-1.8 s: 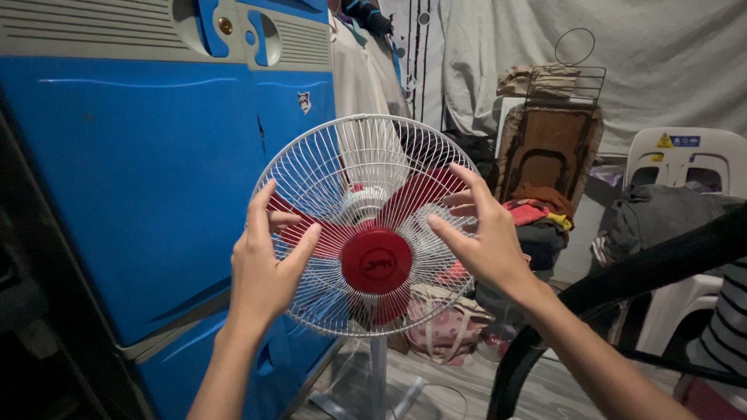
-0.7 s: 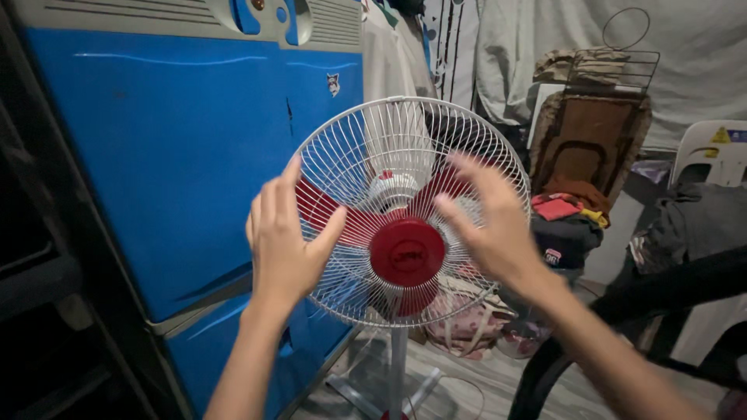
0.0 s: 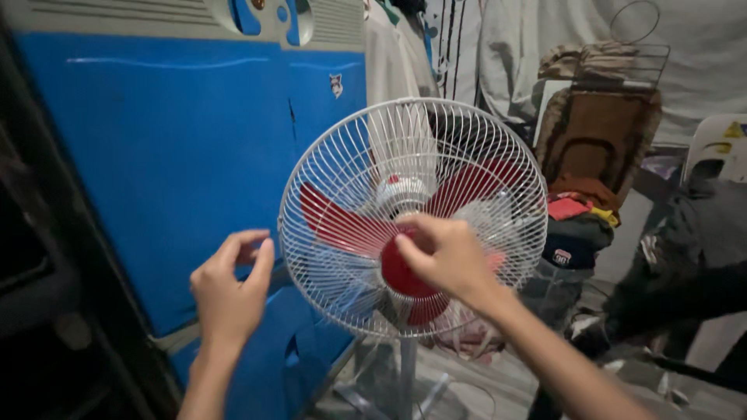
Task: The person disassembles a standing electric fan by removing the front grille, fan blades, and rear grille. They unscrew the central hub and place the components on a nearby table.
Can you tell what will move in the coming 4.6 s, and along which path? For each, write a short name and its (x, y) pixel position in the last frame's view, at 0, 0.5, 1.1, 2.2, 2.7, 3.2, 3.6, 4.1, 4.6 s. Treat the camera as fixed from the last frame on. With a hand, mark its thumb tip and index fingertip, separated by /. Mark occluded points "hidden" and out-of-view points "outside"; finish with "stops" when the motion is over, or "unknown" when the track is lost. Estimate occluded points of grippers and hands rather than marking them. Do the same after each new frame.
white wire front grille with red badge: (414, 245) (414, 245) (425, 241) (418, 250) (409, 257) (402, 259) (399, 259) (412, 255) (414, 248)
left hand: (266, 244)/(260, 234) (273, 250)/(264, 237) (282, 235)/(281, 225) (441, 165)/(413, 125) (494, 175)/(447, 103) (486, 182)/(447, 108) (483, 181)/(441, 108) (471, 188)/(433, 109) (318, 326)/(324, 331)
right hand: (400, 237)/(396, 217) (346, 234)/(344, 222) (296, 208)/(297, 163) (502, 133)/(505, 120) (555, 184)/(546, 187) (552, 189)/(545, 192) (563, 197)/(574, 206) (540, 268)/(527, 267) (470, 335)/(440, 331)

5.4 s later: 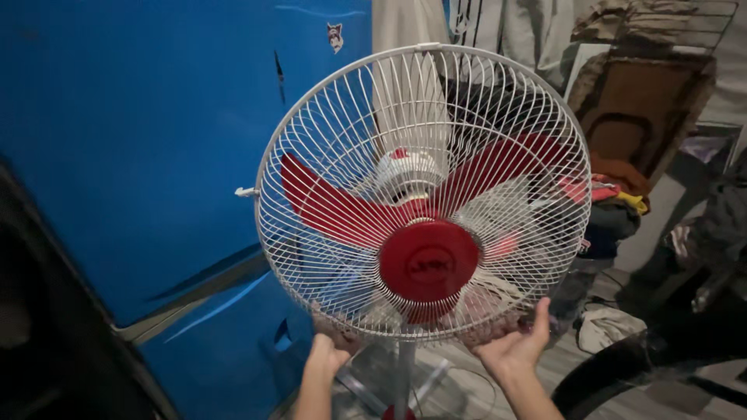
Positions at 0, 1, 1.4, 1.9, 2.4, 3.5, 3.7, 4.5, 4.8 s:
white wire front grille with red badge: (427, 237) (414, 234) (417, 234) (409, 237) (414, 232) (417, 226) (419, 234) (424, 221) (420, 187)
left hand: (326, 313)/(340, 315) (316, 306)/(335, 315) (312, 304)/(337, 309) (320, 319)/(351, 305) (321, 322)/(353, 316) (278, 278)/(283, 278) (290, 261)/(272, 257) (289, 244)/(265, 240) (246, 232)/(225, 223)
right hand: (545, 297)/(505, 316) (504, 301)/(501, 312) (507, 304)/(503, 314) (500, 299)/(489, 303) (505, 304)/(498, 303) (556, 262)/(529, 266) (574, 243)/(558, 233) (600, 221)/(592, 235) (646, 175)/(622, 200)

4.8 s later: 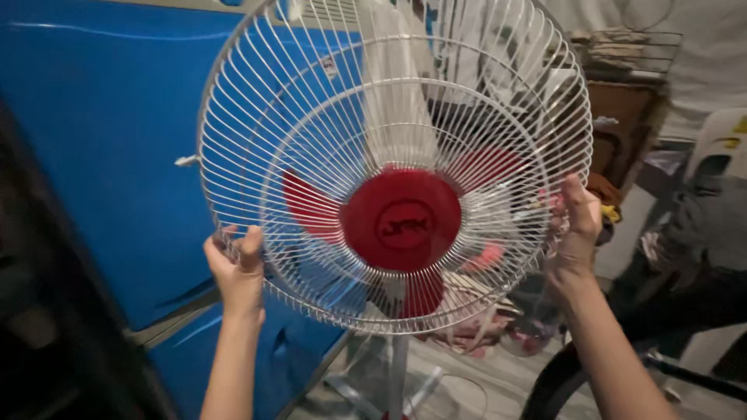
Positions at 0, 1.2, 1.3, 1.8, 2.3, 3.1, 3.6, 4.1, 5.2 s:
white wire front grille with red badge: (400, 196) outside outside outside outside outside outside outside outside
left hand: (254, 233)/(234, 228) outside outside outside outside outside outside outside outside
right hand: (573, 179)/(560, 200) (303, 350)/(301, 358) (296, 375)/(303, 391) outside outside outside outside outside outside

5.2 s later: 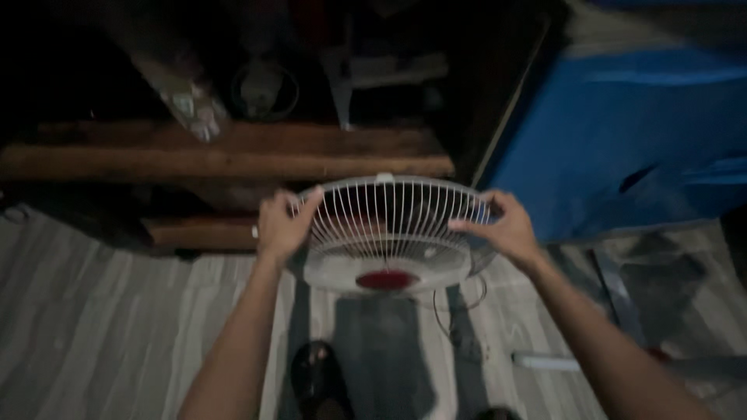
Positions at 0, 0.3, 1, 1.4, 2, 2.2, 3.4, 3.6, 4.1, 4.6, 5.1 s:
white wire front grille with red badge: (386, 245) (384, 253) (375, 255) (371, 251) (387, 241) (387, 241) (387, 241) (387, 241) (387, 241) hidden hidden
left hand: (320, 188)/(296, 197) (316, 180)/(292, 190) (344, 289)/(302, 189) (342, 297)/(303, 194) (334, 330)/(269, 205) (318, 348)/(228, 203) unknown
right hand: (453, 223)/(473, 203) (452, 217)/(465, 196) (440, 277)/(477, 188) (442, 287)/(481, 197) (589, 329)/(688, 219) (709, 385)/outside unknown

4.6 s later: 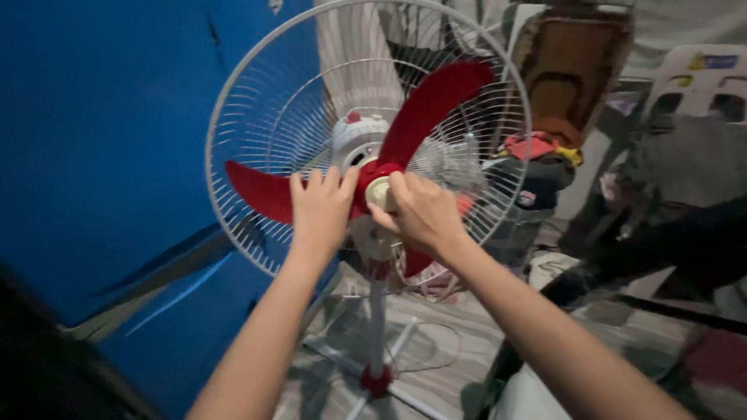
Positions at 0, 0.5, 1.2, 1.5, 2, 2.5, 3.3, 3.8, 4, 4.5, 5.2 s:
cream round hub cap: (383, 195) (366, 190) (366, 190) (368, 190) (371, 187) (376, 188) (375, 190) (374, 192) (365, 194) (371, 197) (378, 187)
left hand: (343, 201)/(352, 167) (335, 195)/(344, 166) (339, 196)/(344, 166) (339, 196)/(344, 167) (339, 200)/(341, 170) (346, 186)/(345, 166) (343, 195)/(347, 168) stops
right hand: (372, 207)/(396, 190) (377, 213)/(381, 189) (364, 201)/(387, 189) (363, 197)/(391, 190) (366, 184)/(395, 193) (385, 189)/(373, 206) (382, 194)/(403, 195) (392, 186)/(407, 202) (379, 222)/(375, 185) (376, 192)/(392, 178) (382, 224)/(369, 198)

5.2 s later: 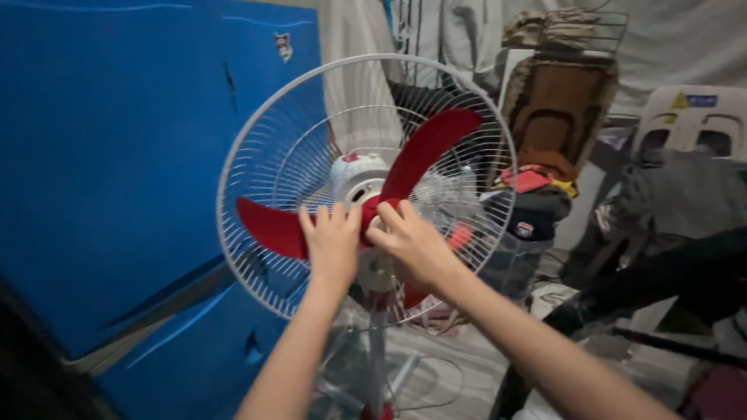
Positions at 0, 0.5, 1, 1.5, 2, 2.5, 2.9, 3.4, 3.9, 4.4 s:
right hand: (386, 260)/(374, 235) (385, 256)/(379, 236) (376, 253)/(375, 221) (381, 261)/(382, 231) (393, 222)/(388, 237) (375, 253)/(381, 220) (391, 224)/(392, 235) (398, 236)/(378, 233) (366, 245)/(395, 222) (403, 236)/(379, 245)

